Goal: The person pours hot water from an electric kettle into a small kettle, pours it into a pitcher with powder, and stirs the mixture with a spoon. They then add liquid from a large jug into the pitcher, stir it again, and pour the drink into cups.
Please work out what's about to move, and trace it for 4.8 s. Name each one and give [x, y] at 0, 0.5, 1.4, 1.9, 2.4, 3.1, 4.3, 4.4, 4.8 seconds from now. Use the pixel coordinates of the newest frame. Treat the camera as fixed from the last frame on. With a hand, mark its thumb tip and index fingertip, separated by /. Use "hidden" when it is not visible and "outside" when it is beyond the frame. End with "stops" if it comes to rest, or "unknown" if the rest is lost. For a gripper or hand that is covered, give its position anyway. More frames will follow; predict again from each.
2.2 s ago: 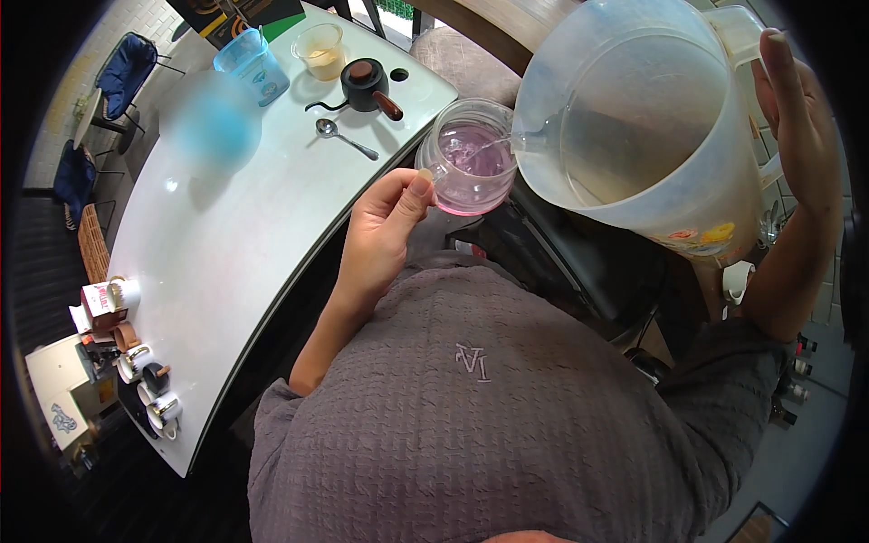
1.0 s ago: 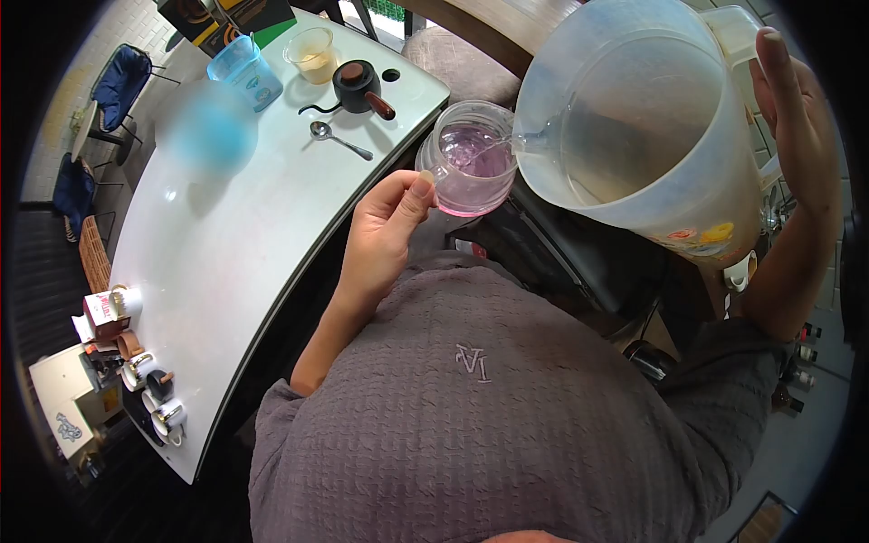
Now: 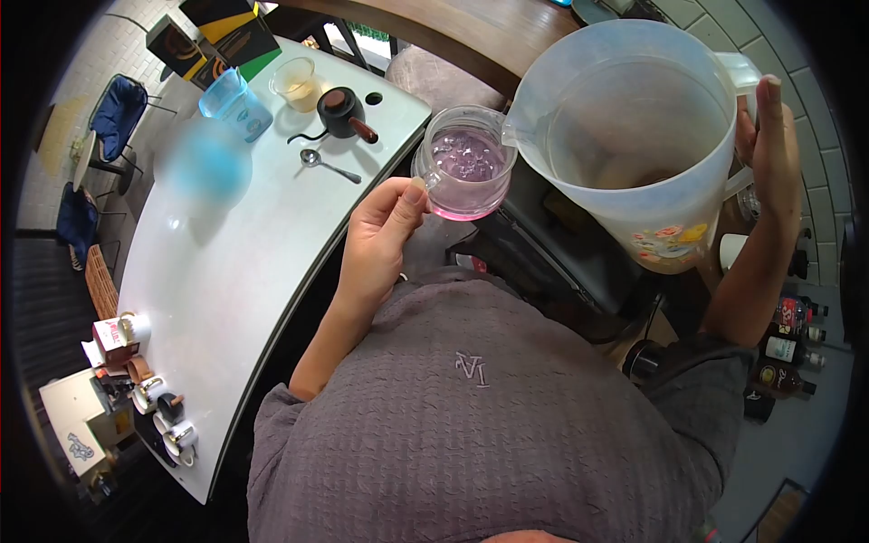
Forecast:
large translucent plastic jug with flower print: [635, 143] [704, 122] [671, 72] stops
small glass pitcher with handle: [464, 164] [491, 143] [444, 160] [319, 211] [245, 238] [252, 221] [256, 213] stops
metal spoon: [329, 166] [329, 166] [329, 166] [329, 166] [323, 168] [317, 162] [232, 195] stops
left hand: [416, 187]/[432, 199] [443, 166]/[453, 184] [407, 200]/[420, 210] [290, 267]/[306, 271] [220, 272]/[230, 281] [230, 244]/[237, 256] [234, 249]/[240, 242] [232, 253]/[237, 247] [222, 264]/[231, 257]
right hand: [765, 77]/[743, 125] [818, 153]/[784, 159] [766, 135]/[757, 132] [434, 163]/[437, 157] [336, 188]/[355, 176] [342, 166]/[350, 169] [230, 184]/[233, 180] [231, 185]/[233, 182] [230, 193]/[230, 190]

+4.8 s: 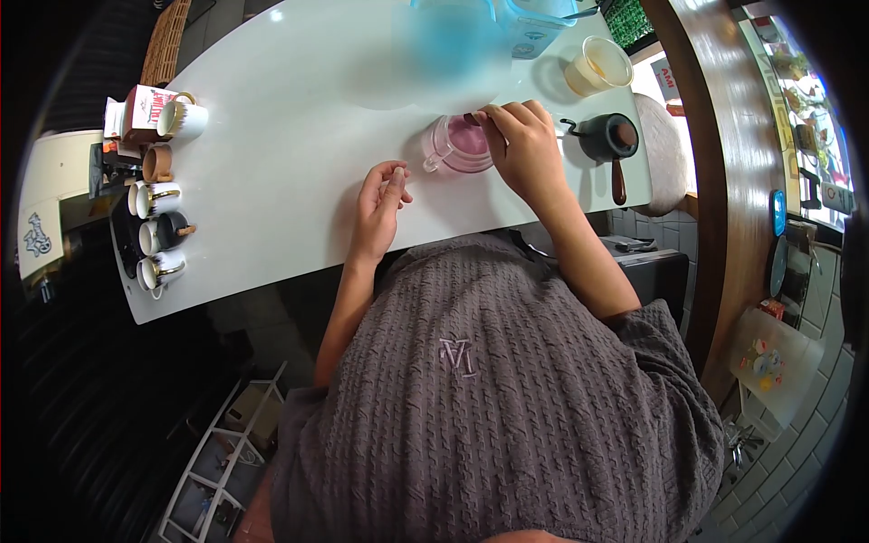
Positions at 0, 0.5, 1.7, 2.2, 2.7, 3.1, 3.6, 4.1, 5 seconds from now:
metal spoon: [477, 117] [461, 132] [467, 134] [475, 142] [479, 125] [479, 142] [479, 129] [518, 159] [565, 161]
right hand: [485, 118]/[486, 112] [473, 134]/[471, 126] [478, 138]/[473, 132] [480, 138]/[477, 130] [484, 133]/[480, 125] [483, 139]/[478, 129] [489, 140]/[487, 128] [528, 187]/[531, 172] [581, 192]/[583, 184]

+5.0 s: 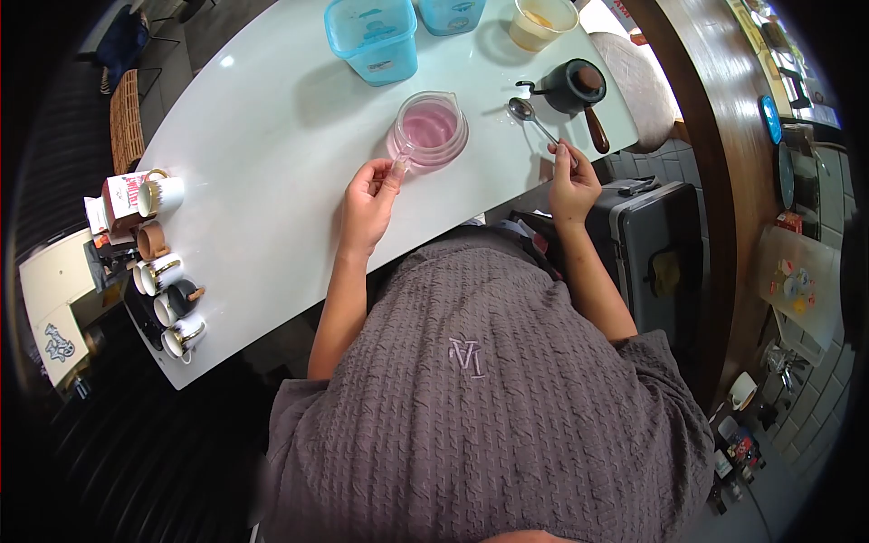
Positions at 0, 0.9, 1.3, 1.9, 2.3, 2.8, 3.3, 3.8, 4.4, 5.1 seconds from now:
small glass pitcher with handle: [429, 132] [431, 132] [434, 131] [430, 129] [430, 129] [446, 121] [443, 114] [440, 114] [383, 153] [362, 176]
left hand: [400, 169]/[400, 166] [407, 172]/[405, 173] [448, 180]/[441, 181] [389, 233]/[382, 226] [360, 268]/[357, 259] [325, 321]/[326, 314] [317, 327]/[320, 317] [322, 304]/[325, 293] [316, 311]/[319, 301] [316, 325]/[317, 314]
right hand: [560, 150]/[560, 142] [549, 146]/[555, 142] [550, 144]/[558, 137] [456, 184]/[471, 131] [445, 185]/[463, 138] [484, 154]/[488, 159] [456, 142]/[471, 113] [463, 103]/[451, 92] [386, 147]/[391, 105] [357, 174]/[345, 130]

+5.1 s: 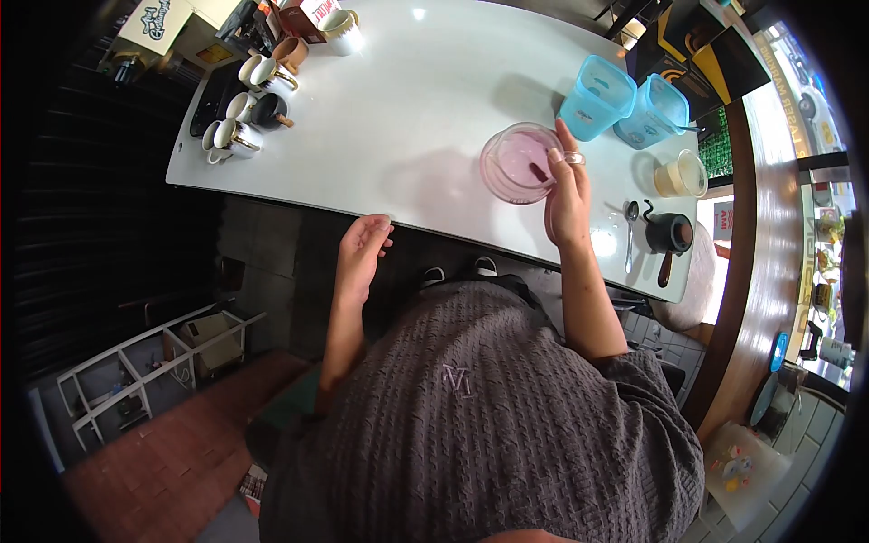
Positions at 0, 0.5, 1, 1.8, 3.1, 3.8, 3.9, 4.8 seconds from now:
small glass pitcher with handle: [523, 163] [527, 164] [524, 152] [382, 131] [376, 123] [526, 85] [535, 77] [479, 60]
plain white mug: [213, 138] [213, 138] [213, 138] [213, 138] [161, 165] [301, 117] [331, 120] [393, 139]
right hand: [558, 152]/[561, 125] [563, 142]/[554, 122] [559, 129]/[551, 116] [367, 101]/[373, 89] [357, 98]/[371, 85] [544, 42]/[532, 31] [552, 27]/[538, 19] [443, 17]/outside

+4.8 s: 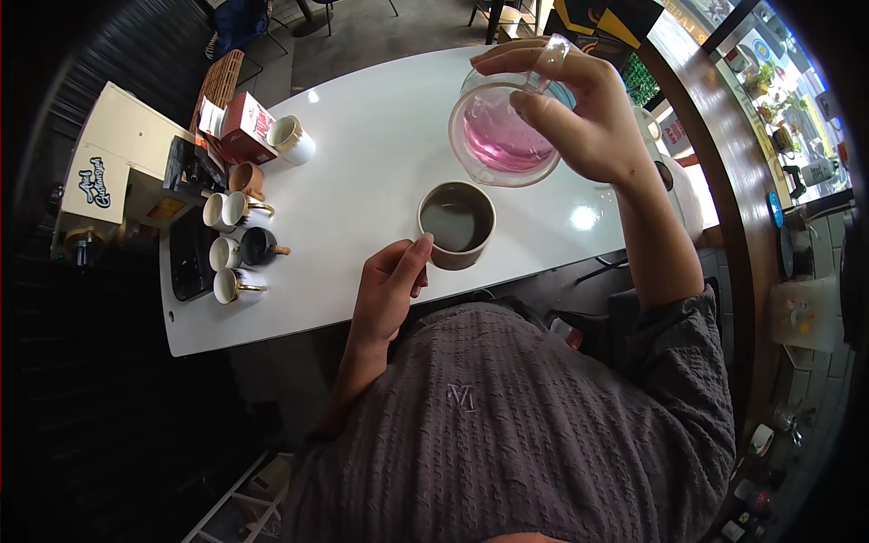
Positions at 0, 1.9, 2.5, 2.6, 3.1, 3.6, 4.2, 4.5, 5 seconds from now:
small glass pitcher with handle: [505, 125] [486, 147] [494, 151] [495, 152] [496, 151] [504, 146] [510, 128] [510, 120] [505, 111]
plain white mug: [456, 224] [467, 231] [468, 229] [468, 230] [465, 229] [471, 224] [475, 214] [476, 208] [471, 197]
left hand: [425, 237]/[427, 270] [433, 244]/[438, 275] [435, 244]/[442, 275] [435, 243]/[440, 275] [434, 239]/[438, 274] [436, 237]/[443, 264] [441, 223]/[446, 258] [443, 219]/[449, 252] [442, 211]/[448, 244]
right hand: [523, 105]/[489, 69] [505, 133]/[462, 90] [512, 140]/[469, 90] [513, 141]/[469, 91] [515, 145]/[476, 96] [520, 141]/[482, 91] [528, 118]/[485, 76] [530, 113]/[484, 71] [521, 108]/[493, 71]

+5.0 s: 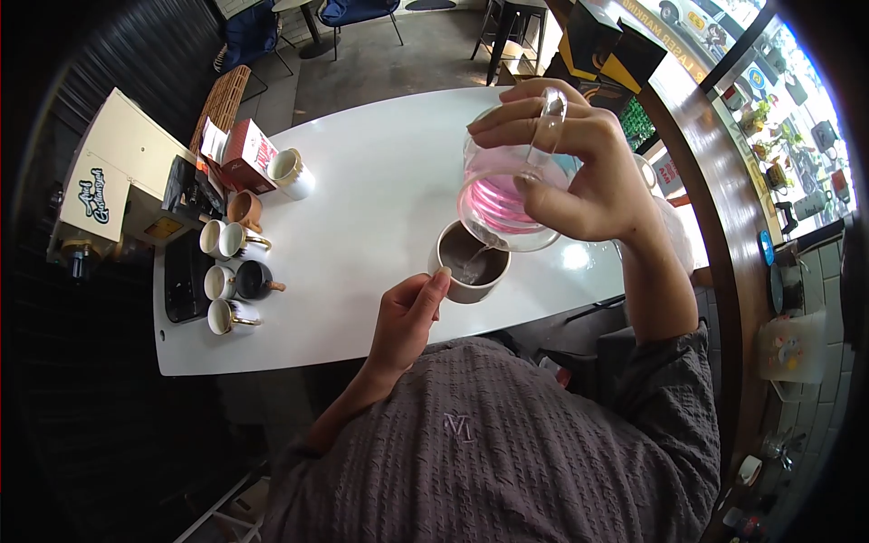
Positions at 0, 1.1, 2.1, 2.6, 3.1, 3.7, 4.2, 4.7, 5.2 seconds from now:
small glass pitcher with handle: [512, 190] [507, 195] [539, 193] [536, 204] [467, 191] [414, 181] [412, 177] [420, 176] [431, 179]
plain white mug: [470, 261] [469, 267] [493, 262] [493, 260] [453, 260] [421, 250] [421, 251] [425, 248] [431, 252]
left hand: [441, 274]/[445, 305] [444, 280]/[446, 310] [468, 278]/[473, 307] [465, 279]/[478, 308] [424, 277]/[438, 308] [392, 271]/[408, 300] [391, 270]/[403, 301] [396, 269]/[410, 300] [401, 271]/[415, 302]
right hand: [528, 189]/[503, 146] [523, 202]/[494, 162] [557, 194]/[525, 154] [549, 202]/[510, 157] [473, 196]/[439, 149] [421, 181]/[392, 140] [420, 176]/[387, 140] [430, 177]/[396, 137] [439, 180]/[405, 138]

